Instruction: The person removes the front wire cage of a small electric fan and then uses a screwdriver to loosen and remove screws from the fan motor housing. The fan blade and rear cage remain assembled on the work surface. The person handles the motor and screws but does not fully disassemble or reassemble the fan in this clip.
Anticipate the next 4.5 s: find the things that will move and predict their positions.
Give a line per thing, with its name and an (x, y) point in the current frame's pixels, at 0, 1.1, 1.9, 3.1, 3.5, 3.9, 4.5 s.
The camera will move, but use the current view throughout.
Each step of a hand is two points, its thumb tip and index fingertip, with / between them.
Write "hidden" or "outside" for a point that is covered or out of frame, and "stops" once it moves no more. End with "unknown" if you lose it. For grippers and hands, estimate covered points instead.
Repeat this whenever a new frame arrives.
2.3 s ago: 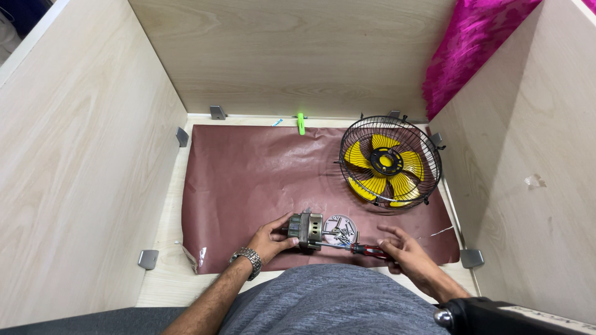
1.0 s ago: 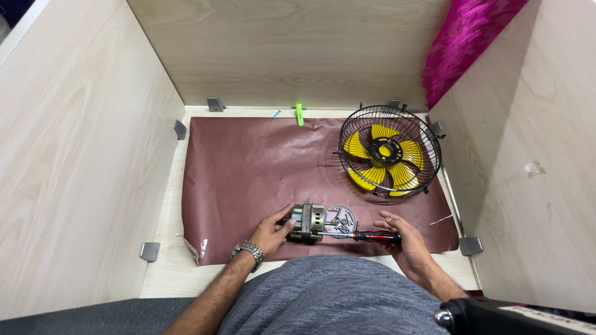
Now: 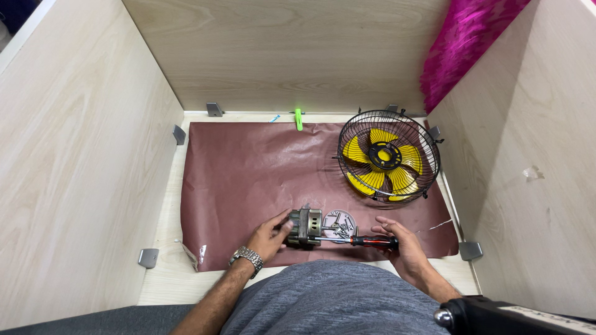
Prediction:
left hand: (292, 226)/(289, 209) (289, 226)/(289, 208) (290, 226)/(288, 210) (233, 247)/(230, 240) (243, 262)/(243, 256) (247, 258)/(247, 249) (292, 250)/(295, 237)
right hand: (390, 223)/(378, 218) (388, 224)/(378, 218) (389, 224)/(378, 219) (388, 228)/(377, 221) (380, 234)/(375, 224) (383, 234)/(378, 223) (395, 238)/(387, 225)

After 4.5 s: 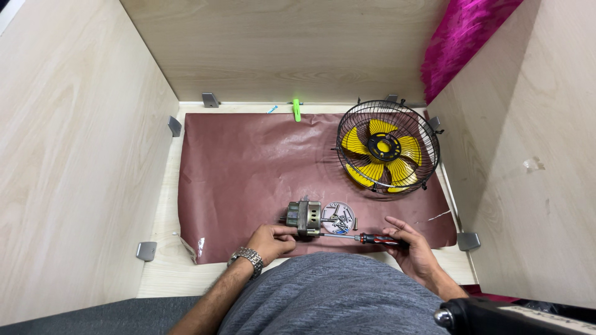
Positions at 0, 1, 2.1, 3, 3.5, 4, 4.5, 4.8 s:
metal fan motor: (304, 218) (310, 229) (310, 229) (312, 227) (314, 226) (311, 224) (306, 229) (307, 232)
red and black screwdriver: (365, 238) (367, 250) (384, 245) (360, 218) (355, 215) (352, 217) (349, 228) (350, 239)
left hand: (291, 244)/(295, 231) (341, 211)/(350, 203) (347, 224)/(351, 220) (313, 242)/(301, 203) (314, 240)/(304, 197) (310, 238)/(302, 198) (295, 223)/(292, 207) (298, 242)/(296, 231)
right hand: (395, 232)/(387, 219) (396, 237)/(387, 240) (415, 233)/(406, 237) (389, 206)/(388, 210) (379, 210)/(378, 209) (376, 211)/(373, 208) (375, 220)/(372, 216) (376, 226)/(371, 224)

